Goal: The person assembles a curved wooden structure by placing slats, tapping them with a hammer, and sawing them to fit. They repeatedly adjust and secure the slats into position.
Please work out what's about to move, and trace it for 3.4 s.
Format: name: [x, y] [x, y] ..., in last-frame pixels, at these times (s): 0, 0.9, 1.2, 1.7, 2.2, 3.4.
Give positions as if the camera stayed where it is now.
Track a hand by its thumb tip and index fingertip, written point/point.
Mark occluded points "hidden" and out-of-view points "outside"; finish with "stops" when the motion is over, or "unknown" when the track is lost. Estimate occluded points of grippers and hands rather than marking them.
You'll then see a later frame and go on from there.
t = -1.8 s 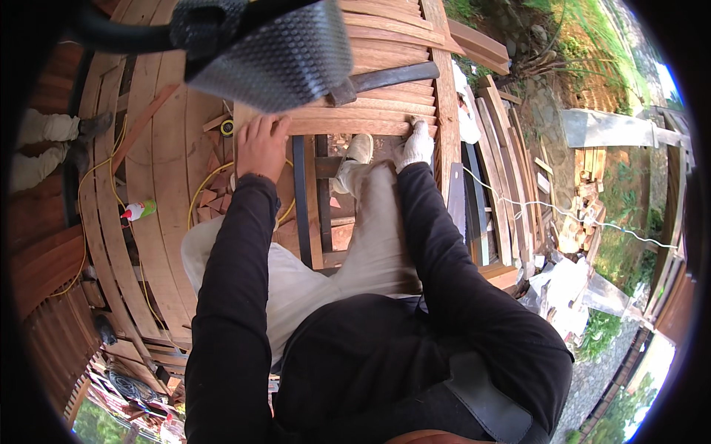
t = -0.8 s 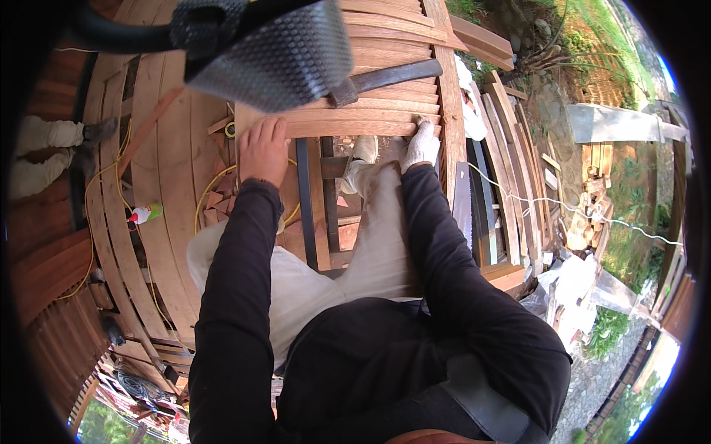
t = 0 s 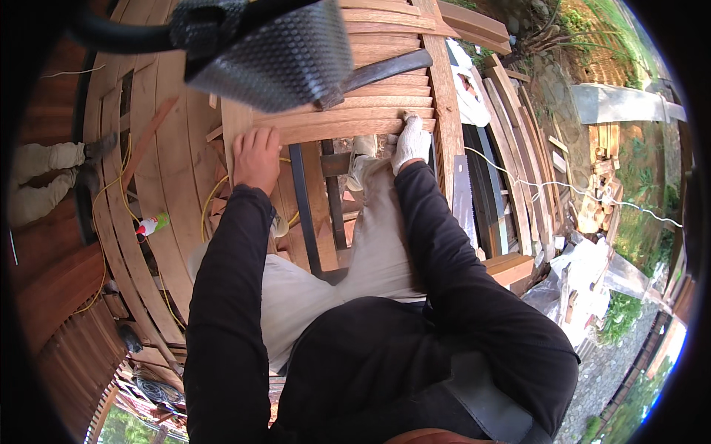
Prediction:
wooden slat: hidden [344, 19] [344, 19] [344, 19] [335, 18] [367, 139]
left hand: [278, 148]/[276, 129] [263, 176]/[227, 167] [261, 178]/[230, 170] [270, 172]/[240, 176] [272, 177]/[242, 182] [243, 164]/[229, 171]
right hand: [412, 113]/[402, 120] [346, 218]/[352, 195] [346, 221]/[350, 199] [339, 139]/[342, 125] [344, 34]/[337, 12] [374, 130]/[380, 123]

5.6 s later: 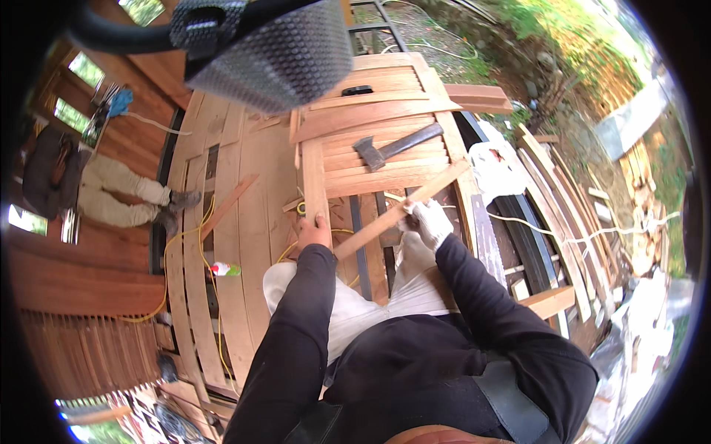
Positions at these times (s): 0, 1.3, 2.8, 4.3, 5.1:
wooden slat: [403, 209] [366, 247] hidden hidden hidden
wooden slat: [367, 99] [367, 99] [372, 99] [401, 195] [392, 187]
left hand: [320, 214]/[307, 224] [327, 207]/[318, 215] [328, 217]/[316, 230] [328, 225]/[297, 213] [330, 226]/[299, 215]
right hand: [408, 205]/[404, 206] [404, 280]/[396, 272] [388, 103]/[385, 90] [414, 199]/[408, 191] [408, 194]/[398, 181]

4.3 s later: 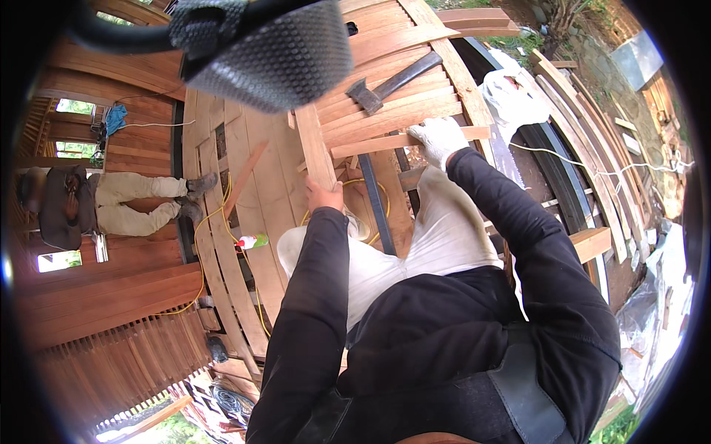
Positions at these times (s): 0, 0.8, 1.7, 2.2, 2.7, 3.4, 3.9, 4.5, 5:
hatchet hammer with dark handle: [392, 83] [392, 83] [392, 83] [390, 85] [414, 89] [513, 142] [504, 141] stops
wooden slat: [407, 140] [396, 132] [400, 131] [389, 135] [389, 135] [403, 129] stops
left hand: [339, 183]/[305, 176] [341, 184]/[307, 179] [346, 168]/[324, 147] [340, 168]/[307, 153] [346, 162]/[313, 149] [363, 169]/[365, 142] [367, 169]/[371, 145] unknown
right hand: [422, 142]/[414, 135] [416, 137]/[402, 125] [518, 199]/[525, 175] [410, 91]/[394, 80] [428, 100]/[427, 86] [503, 142]/[505, 141] [497, 146]/[500, 144] stops

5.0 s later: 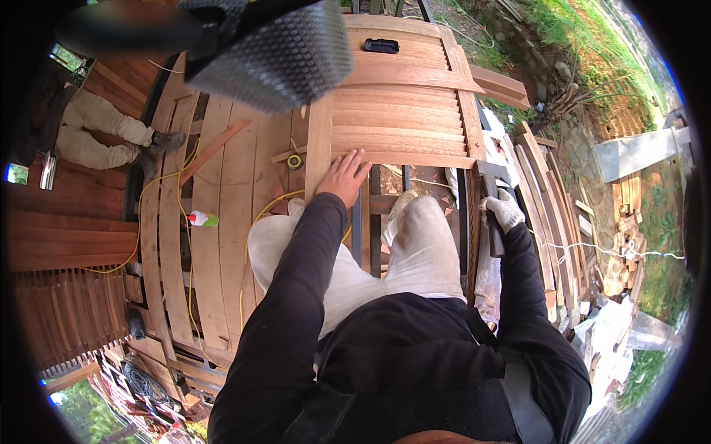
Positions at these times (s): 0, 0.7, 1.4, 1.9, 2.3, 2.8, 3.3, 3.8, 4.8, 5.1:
hatchet hammer with dark handle: [493, 200] [492, 196] [393, 118] [391, 108] stops
hand saw: [485, 255] [485, 255] [485, 255] [485, 255] [485, 255] [485, 255] [497, 238] [490, 262] [488, 212] [485, 210]
wooden slat: [405, 159] [403, 159] [391, 161] [391, 160] [396, 156] [397, 156] [398, 159] [393, 151] [381, 162] [381, 162]
left hand: [354, 185]/[368, 160] [353, 187]/[361, 157] [345, 179]/[331, 148] [341, 178]/[329, 150] [339, 176]/[328, 149] [338, 177]/[329, 150] [334, 176]/[327, 149] [392, 185]/[392, 156] [451, 159]/[444, 158] [451, 164]/[446, 159]
right hand: [483, 199]/[486, 197] [481, 199]/[485, 188] [397, 127]/[389, 108] [435, 154]/[435, 144] [465, 151]/[458, 141] [467, 146]/[465, 120] [477, 289]/[489, 276] [455, 330]/[472, 307] [462, 278]/[480, 257] [462, 276]/[481, 256]

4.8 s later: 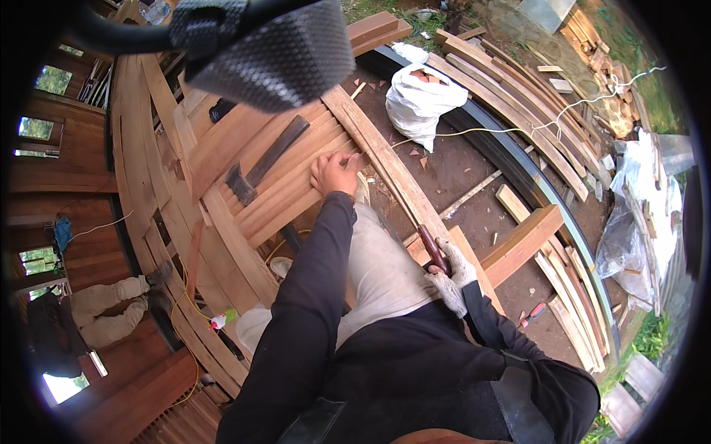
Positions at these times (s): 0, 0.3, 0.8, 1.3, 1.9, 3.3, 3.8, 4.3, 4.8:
hand saw: [407, 208] [407, 206] [404, 204] [404, 209] [402, 212] [399, 211] [407, 221] [402, 206] [397, 187]
left hand: [357, 157]/[350, 160] [360, 161]/[353, 159] [356, 183]/[352, 155] [360, 182]/[351, 155] [369, 194]/[355, 155] stops
right hand: [430, 274]/[439, 241] [430, 270]/[441, 238] [429, 273]/[439, 240] [429, 276]/[438, 245] [428, 277]/[437, 250] [426, 277]/[433, 250] [433, 283]/[440, 258] [430, 270]/[437, 248] [424, 253]/[428, 234]

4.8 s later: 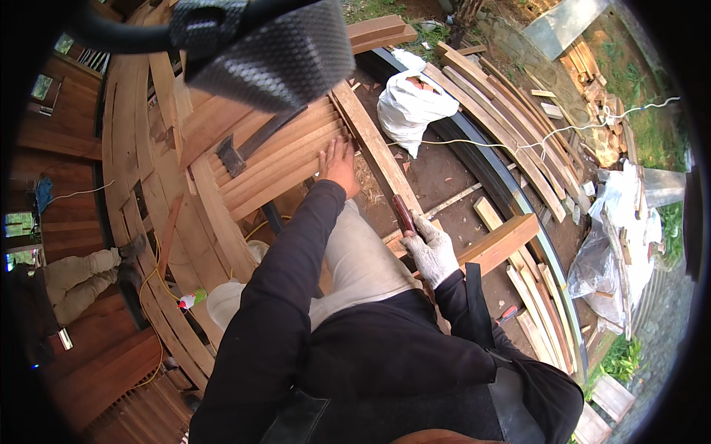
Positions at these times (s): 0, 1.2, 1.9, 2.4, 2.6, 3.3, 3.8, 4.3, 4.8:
hand saw: [383, 178] [396, 203] [389, 188] [388, 189] [389, 190] [400, 211] [388, 187] [403, 213] [397, 203]
left hand: [353, 181]/[347, 140] [353, 143]/[346, 151] [355, 144]/[349, 153] [355, 140]/[349, 152] [354, 142]/[348, 151] [352, 142]/[347, 150] [354, 156]/[350, 148] [352, 152]/[348, 151] [352, 149]/[347, 150]
right hand: [405, 241]/[410, 225] [420, 271]/[427, 250] [411, 252]/[418, 229] [409, 253]/[418, 233] [408, 254]/[418, 232] [424, 275]/[431, 256] [411, 248]/[417, 229] [423, 276]/[431, 254] [421, 268]/[428, 247]

